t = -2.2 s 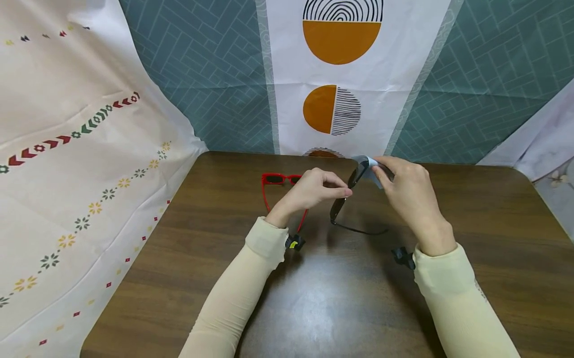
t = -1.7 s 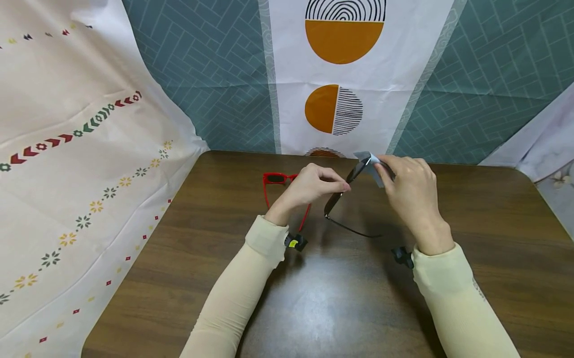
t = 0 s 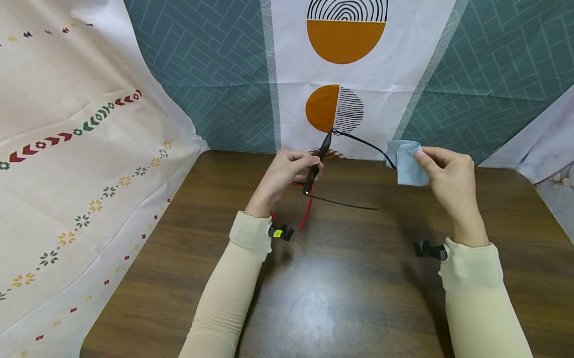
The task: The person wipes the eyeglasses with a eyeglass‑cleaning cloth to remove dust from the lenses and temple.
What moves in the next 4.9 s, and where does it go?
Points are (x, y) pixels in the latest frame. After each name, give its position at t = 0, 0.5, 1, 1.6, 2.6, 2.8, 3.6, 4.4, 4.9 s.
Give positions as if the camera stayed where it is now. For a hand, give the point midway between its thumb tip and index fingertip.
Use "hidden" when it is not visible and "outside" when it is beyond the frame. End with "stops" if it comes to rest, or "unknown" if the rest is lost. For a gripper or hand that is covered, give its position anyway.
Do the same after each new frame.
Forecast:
black sunglasses: (318, 161) (340, 183) (344, 184) (345, 182) (332, 170) (328, 167) (324, 160) (323, 157) (317, 155)
light blue cleaning cloth: (409, 163) (378, 168) (374, 173) (376, 172) (391, 168) (398, 166) (405, 164) stops
left hand: (318, 164) (337, 186) (344, 186) (345, 185) (332, 175) (327, 171) (322, 162) (321, 159) (317, 156)
right hand: (413, 152) (384, 160) (374, 165) (374, 164) (391, 159) (398, 156) (405, 154) stops

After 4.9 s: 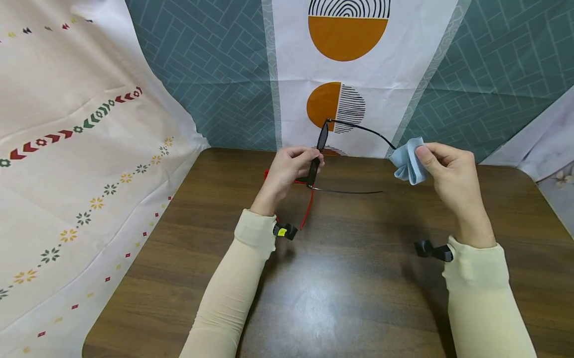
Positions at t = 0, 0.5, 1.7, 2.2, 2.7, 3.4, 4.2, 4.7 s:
black sunglasses: (318, 153) (340, 166) (334, 155) (325, 152) (313, 146) (308, 144) (316, 153) (337, 166)
light blue cleaning cloth: (409, 161) (374, 181) (338, 200) (338, 196) (355, 186) (369, 185) (391, 173) (359, 188)
left hand: (318, 155) (340, 168) (334, 157) (325, 154) (312, 148) (307, 144) (316, 154) (336, 167)
right hand: (411, 150) (372, 175) (333, 198) (332, 191) (350, 180) (365, 179) (388, 164) (353, 185)

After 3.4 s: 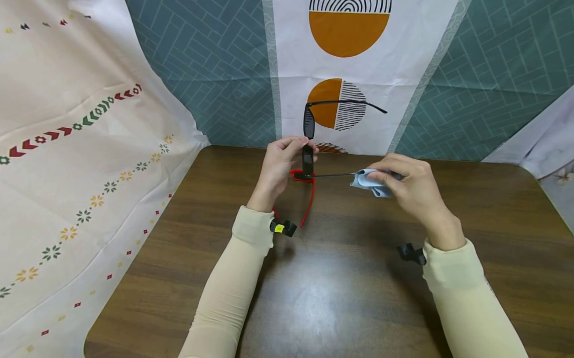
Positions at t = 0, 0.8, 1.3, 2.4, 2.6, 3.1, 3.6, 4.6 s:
black sunglasses: (309, 141) (317, 150) (338, 164) (333, 154) (328, 151) (315, 144) (308, 141) (313, 145)
light blue cleaning cloth: (370, 182) (392, 170) (360, 186) (342, 202) (344, 200) (372, 188) (387, 181) (383, 172)
left hand: (307, 142) (316, 151) (337, 165) (332, 155) (329, 154) (313, 146) (307, 142) (312, 147)
right hand: (366, 176) (390, 161) (354, 182) (332, 194) (334, 191) (362, 181) (376, 172) (385, 164)

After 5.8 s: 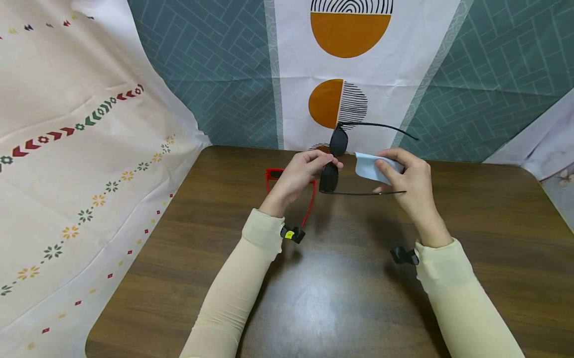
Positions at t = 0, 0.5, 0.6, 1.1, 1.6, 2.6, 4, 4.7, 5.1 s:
black sunglasses: (334, 159) (348, 171) (351, 174) (348, 176) (345, 175) (342, 173) (340, 175) (340, 172) (338, 170)
light blue cleaning cloth: (374, 167) (378, 159) (374, 162) (361, 164) (356, 164) (349, 168) (350, 169) (363, 159) (362, 164)
left hand: (332, 161) (346, 172) (349, 174) (347, 179) (343, 174) (337, 174) (335, 175) (338, 170) (333, 168)
right hand: (373, 158) (378, 158) (374, 162) (352, 166) (348, 168) (343, 172) (348, 170) (359, 161) (357, 165)

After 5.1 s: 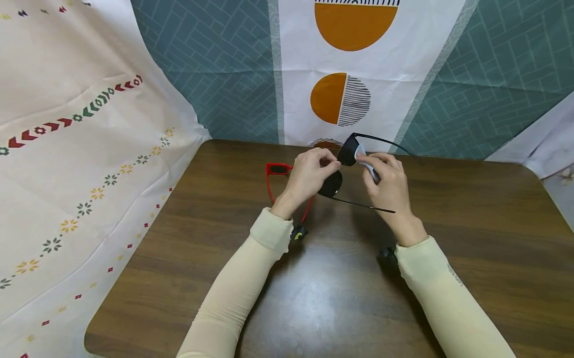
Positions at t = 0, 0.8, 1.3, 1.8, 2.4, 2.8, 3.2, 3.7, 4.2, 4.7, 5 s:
light blue cleaning cloth: (365, 160) (373, 158) (352, 164) (363, 169) (376, 166) (367, 164) (366, 169) (343, 173) (334, 182) (337, 189) (369, 172)
right hand: (360, 161) (372, 154) (348, 166) (361, 168) (375, 156) (365, 159) (367, 158) (340, 173) (331, 185) (335, 192) (367, 163)

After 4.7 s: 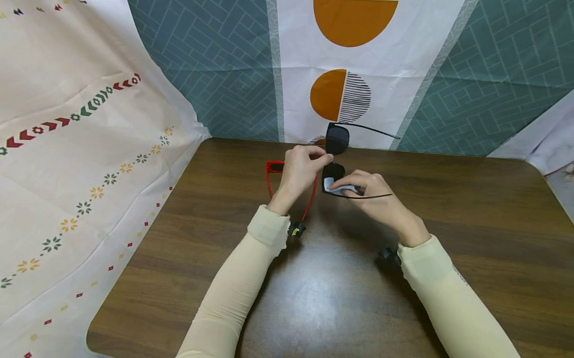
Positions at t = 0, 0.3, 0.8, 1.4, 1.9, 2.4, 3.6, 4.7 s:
light blue cleaning cloth: (336, 187) (368, 170) (332, 174) (346, 171) (341, 180) (357, 174) (335, 185) (357, 165)
right hand: (335, 190) (366, 161) (332, 181) (347, 174) (341, 182) (354, 167) (337, 190) (362, 164)

